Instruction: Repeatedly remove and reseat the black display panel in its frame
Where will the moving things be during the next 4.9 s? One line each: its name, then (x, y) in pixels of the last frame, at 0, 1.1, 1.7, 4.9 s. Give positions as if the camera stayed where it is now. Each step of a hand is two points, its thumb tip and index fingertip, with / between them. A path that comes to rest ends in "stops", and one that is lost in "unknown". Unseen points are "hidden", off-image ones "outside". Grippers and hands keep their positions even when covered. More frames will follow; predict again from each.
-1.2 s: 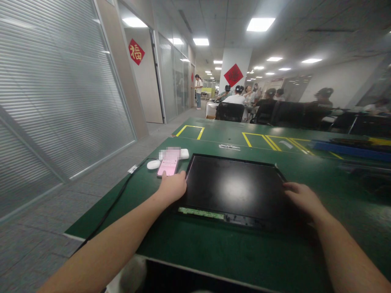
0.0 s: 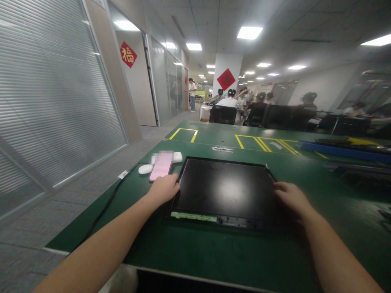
black display panel: (227, 189) (227, 181) (228, 179) (326, 181)
left hand: (176, 183)/(176, 186) (186, 176)/(179, 165) (185, 172)/(191, 164) (193, 202)/(198, 188)
right hand: (277, 190)/(273, 185) (277, 190)/(272, 185) (277, 190)/(272, 185) (339, 188)/(367, 188)

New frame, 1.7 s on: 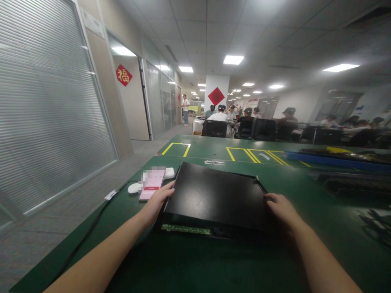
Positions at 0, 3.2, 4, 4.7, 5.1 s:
black display panel: (220, 194) (309, 191) (300, 187) (297, 187) (296, 188)
left hand: (177, 189)/(183, 180) (186, 221)/(191, 205) stops
right hand: (269, 201)/(264, 196) (322, 197)/(345, 195) (305, 200)/(317, 198) unknown

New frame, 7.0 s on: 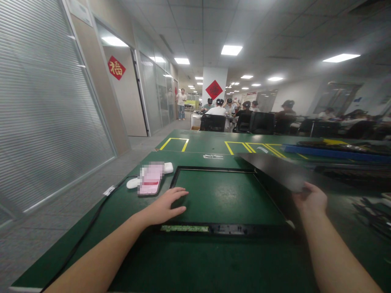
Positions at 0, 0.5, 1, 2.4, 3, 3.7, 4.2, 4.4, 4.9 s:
black display panel: hidden hidden (231, 177) (214, 182) (217, 184) (219, 188) stops
left hand: (185, 208)/(190, 194) (180, 188)/(176, 173) (175, 183)/(178, 173) (171, 184)/(171, 172) (175, 187)/(173, 175) (180, 191)/(178, 179) stops

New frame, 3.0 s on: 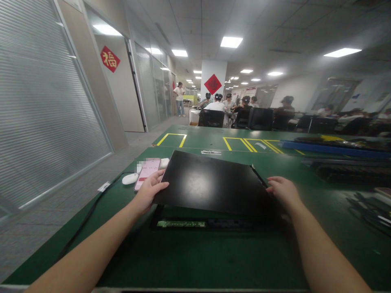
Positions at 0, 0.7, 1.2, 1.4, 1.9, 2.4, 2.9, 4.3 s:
left hand: (171, 183)/(170, 171) (176, 187)/(175, 175) (177, 187)/(175, 176) (177, 187)/(176, 176) (177, 188)/(177, 177) (178, 188)/(176, 177) (178, 189)/(176, 176) (174, 182)/(176, 174)

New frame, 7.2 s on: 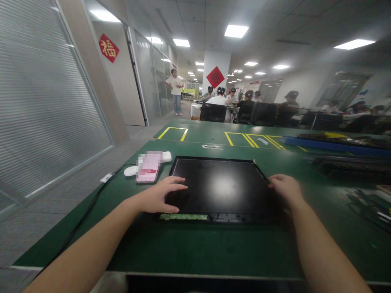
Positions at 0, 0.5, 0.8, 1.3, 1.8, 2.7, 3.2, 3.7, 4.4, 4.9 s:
left hand: (176, 211)/(188, 189) (176, 211)/(188, 193) (175, 211)/(188, 195) (175, 211)/(187, 194) (175, 210)/(188, 194) (171, 185)/(176, 180) (168, 185)/(175, 183) (168, 186)/(175, 184) (168, 185)/(176, 179) (166, 185)/(174, 172)
right hand: (273, 181)/(269, 181) (272, 182)/(269, 181) (272, 182)/(269, 181) (262, 181)/(257, 174) (257, 184)/(251, 180) (268, 184)/(264, 180) (268, 187)/(263, 184) stops

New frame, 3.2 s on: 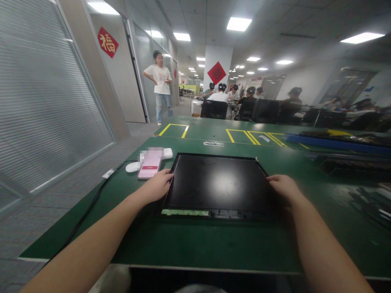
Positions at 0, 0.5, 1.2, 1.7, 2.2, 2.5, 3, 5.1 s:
black display panel: (218, 181) (218, 181) (218, 181) (219, 181) (217, 178) (217, 178) (219, 178) (223, 164)
left hand: (169, 181)/(176, 179) (169, 182)/(176, 180) (169, 181)/(177, 176) (167, 181)/(175, 169) (172, 177)/(177, 163) (175, 174)/(173, 163) (179, 178)/(176, 165) (168, 164)/(168, 151)
right hand: (269, 184)/(264, 181) (270, 185)/(265, 183) (271, 186)/(265, 182) (268, 185)/(264, 182) (272, 186)/(265, 181) (272, 184)/(265, 180) (270, 183)/(265, 181) (281, 164)/(271, 158)

